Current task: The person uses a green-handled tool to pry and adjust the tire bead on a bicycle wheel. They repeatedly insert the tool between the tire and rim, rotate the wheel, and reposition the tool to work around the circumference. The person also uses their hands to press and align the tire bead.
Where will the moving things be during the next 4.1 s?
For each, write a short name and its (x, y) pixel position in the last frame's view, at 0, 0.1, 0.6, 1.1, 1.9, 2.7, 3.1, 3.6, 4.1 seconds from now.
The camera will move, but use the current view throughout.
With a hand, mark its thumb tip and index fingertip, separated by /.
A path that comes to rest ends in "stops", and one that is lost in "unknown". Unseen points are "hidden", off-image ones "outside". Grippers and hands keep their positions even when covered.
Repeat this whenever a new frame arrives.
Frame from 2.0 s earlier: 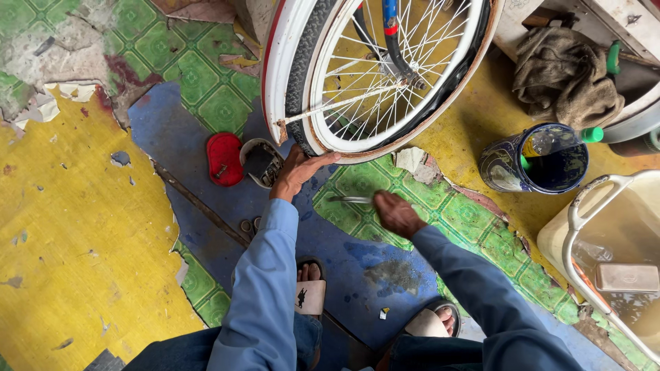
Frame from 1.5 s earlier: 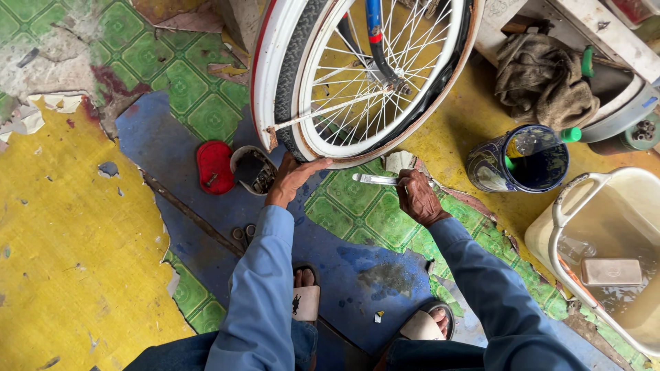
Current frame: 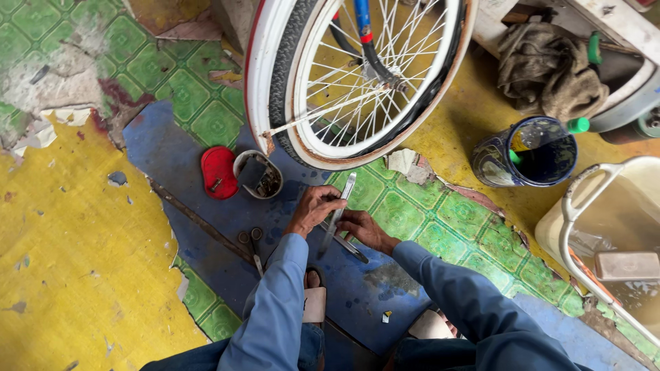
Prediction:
flat silver tire lever: (338, 211) (345, 212) (376, 203) (412, 193) hidden (419, 128) (403, 133) (358, 191) (365, 189)
left hand: (345, 203)/(342, 201) (352, 199)/(348, 197) (386, 164)/(387, 156) (394, 144)/(393, 144) (322, 159)/(298, 150) (343, 161)/(332, 152) (341, 164)/(336, 167) (340, 166)/(334, 155) (321, 165)/(314, 153)
right hand: (342, 221)/(335, 220) (342, 220)/(333, 221) (363, 210)/(356, 219) (409, 192)/(396, 209) (547, 153)/(553, 151) (400, 139)/(398, 131) (392, 145)/(390, 141) (355, 197)/(354, 195) (362, 194)/(367, 192)

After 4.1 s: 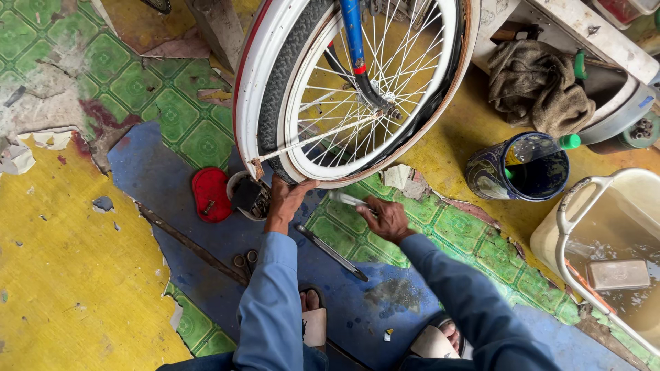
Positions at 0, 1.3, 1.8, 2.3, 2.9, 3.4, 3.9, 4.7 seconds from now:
flat silver tire lever: (362, 205) (371, 233) (371, 233) (371, 233) (371, 233) (369, 233) (403, 188) (377, 173)
left hand: (316, 182)/(309, 170) (324, 177)/(322, 173) (331, 185)/(328, 177) (330, 183)/(326, 176) (323, 178)/(317, 171) (315, 178)/(301, 173) (358, 204)/(354, 197) (343, 192)/(342, 177)
right hand: (359, 210)/(363, 207) (345, 196)/(346, 178) (342, 192)/(342, 179) (337, 189)/(343, 170) (330, 185)/(339, 165) (375, 239)/(377, 236) (389, 181)/(376, 165) (365, 184)/(364, 172)

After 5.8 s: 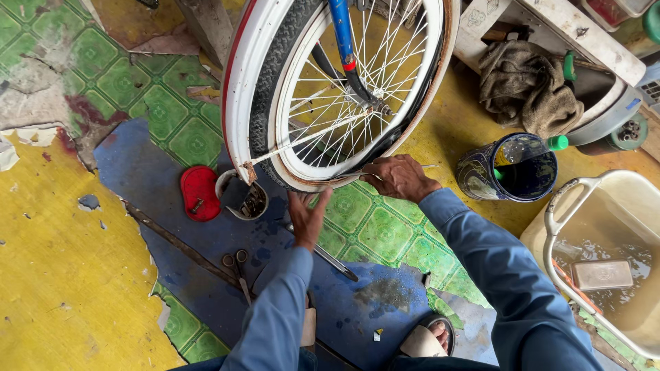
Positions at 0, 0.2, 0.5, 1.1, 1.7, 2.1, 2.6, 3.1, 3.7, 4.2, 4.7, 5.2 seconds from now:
flat silver tire lever: (387, 173) (381, 167) (357, 200) (333, 206) (358, 223) (358, 223) (358, 223) (358, 223) (358, 223) (382, 185) (375, 167) (350, 199)
left hand: (328, 192)/(309, 186) (324, 182)/(318, 179) (325, 185)/(320, 178) (303, 180)/(301, 172) (303, 177)/(298, 170) (303, 174)/(298, 169) (319, 180)/(314, 171) (313, 180)/(307, 171) (311, 177)/(303, 173) (313, 181)/(305, 177) (312, 182)/(308, 168) (316, 185)/(308, 167)
right hand: (361, 180)/(360, 174) (356, 176)/(355, 168) (352, 200)/(356, 203) (328, 203)/(329, 209) (340, 192)/(341, 174) (332, 193)/(336, 178) (335, 189)/(341, 169) (351, 185)/(352, 168) (361, 215)/(360, 201) (378, 184)/(375, 182) (366, 172)/(360, 164) (349, 204)/(350, 204)

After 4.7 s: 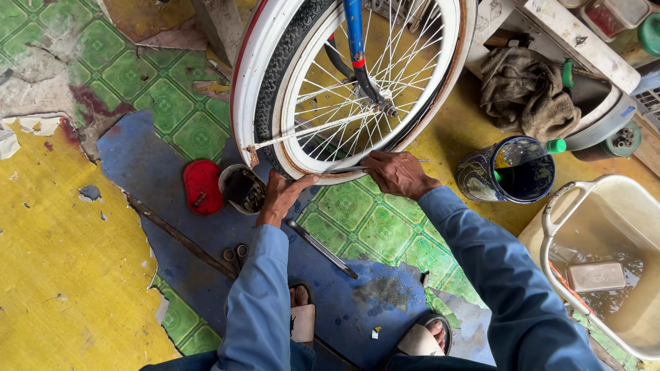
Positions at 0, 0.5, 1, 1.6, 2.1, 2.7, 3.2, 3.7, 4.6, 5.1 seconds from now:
flat silver tire lever: (377, 166) (351, 198) (326, 202) (355, 233) (355, 233) (355, 233) (355, 233) (353, 237) (375, 164) (345, 202)
left hand: (315, 179)/(311, 165) (318, 182)/(311, 165) (306, 177)/(296, 156) (309, 159)/(295, 150) (315, 164)/(305, 165) (313, 163)/(304, 161) (313, 165)/(306, 162) (317, 168)/(309, 163) (314, 167)/(295, 169) (320, 184)/(314, 171)
right hand: (368, 171)/(362, 163) (350, 203)/(350, 203) (323, 211)/(328, 195) (349, 193)/(350, 173) (337, 192)/(341, 174) (335, 195)/(338, 175) (348, 188)/(352, 172) (357, 239)/(360, 236) (367, 168)/(359, 160) (345, 208)/(345, 211)

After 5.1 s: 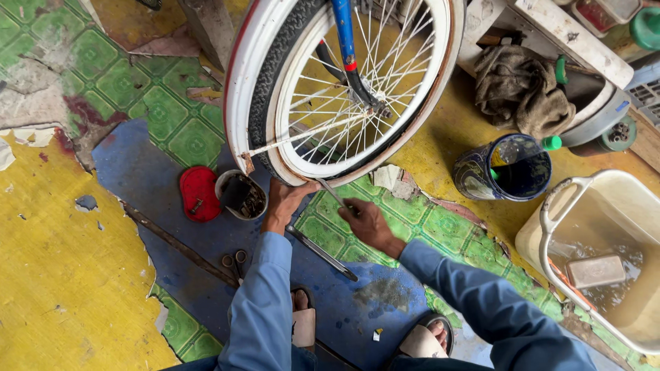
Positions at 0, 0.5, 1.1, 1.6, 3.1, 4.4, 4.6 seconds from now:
flat silver tire lever: (342, 204) (329, 203) (355, 229) (349, 229) (349, 229) (366, 174) (364, 173)
left hand: (317, 187)/(311, 174) (306, 175)/(298, 159) (297, 147)/(276, 128) (294, 146)/(262, 128) (322, 191)/(325, 174) (298, 171)/(285, 162) (310, 178)/(286, 159)
right hand: (343, 210)/(343, 213) (326, 204)/(324, 206) (345, 232)/(350, 228) (343, 193)/(348, 173) (345, 193)/(349, 179) (366, 178)/(356, 167) (359, 175)/(351, 166)

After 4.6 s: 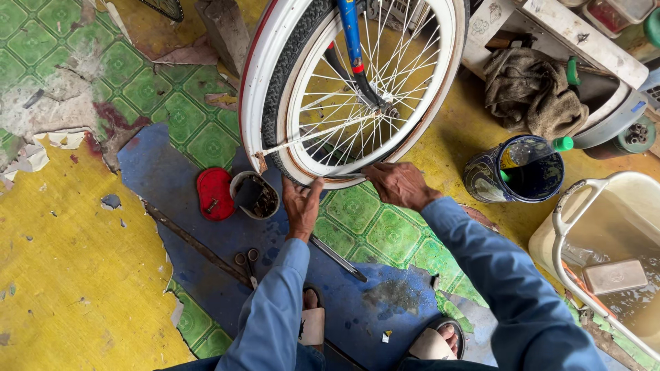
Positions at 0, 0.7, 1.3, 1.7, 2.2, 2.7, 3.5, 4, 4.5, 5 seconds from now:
flat silver tire lever: (373, 175) (328, 214) (338, 198) (341, 200) (359, 234) (359, 234) (368, 236) (382, 204) (378, 164) (364, 178)
left hand: (321, 180)/(298, 162) (317, 179)/(312, 175) (308, 179)/(305, 173) (303, 176)/(299, 172) (296, 163)/(292, 156) (310, 169)/(301, 163) (299, 157)/(277, 143) (316, 174)/(306, 161) (312, 168)/(303, 159) (319, 177)/(302, 169)
right hand: (369, 177)/(361, 168) (322, 220)/(320, 225) (339, 198)/(347, 213) (335, 200)/(343, 211) (363, 195)/(364, 185) (352, 190)/(350, 175) (368, 241)/(366, 235) (378, 199)/(374, 200) (368, 172)/(356, 162) (357, 185)/(350, 172)

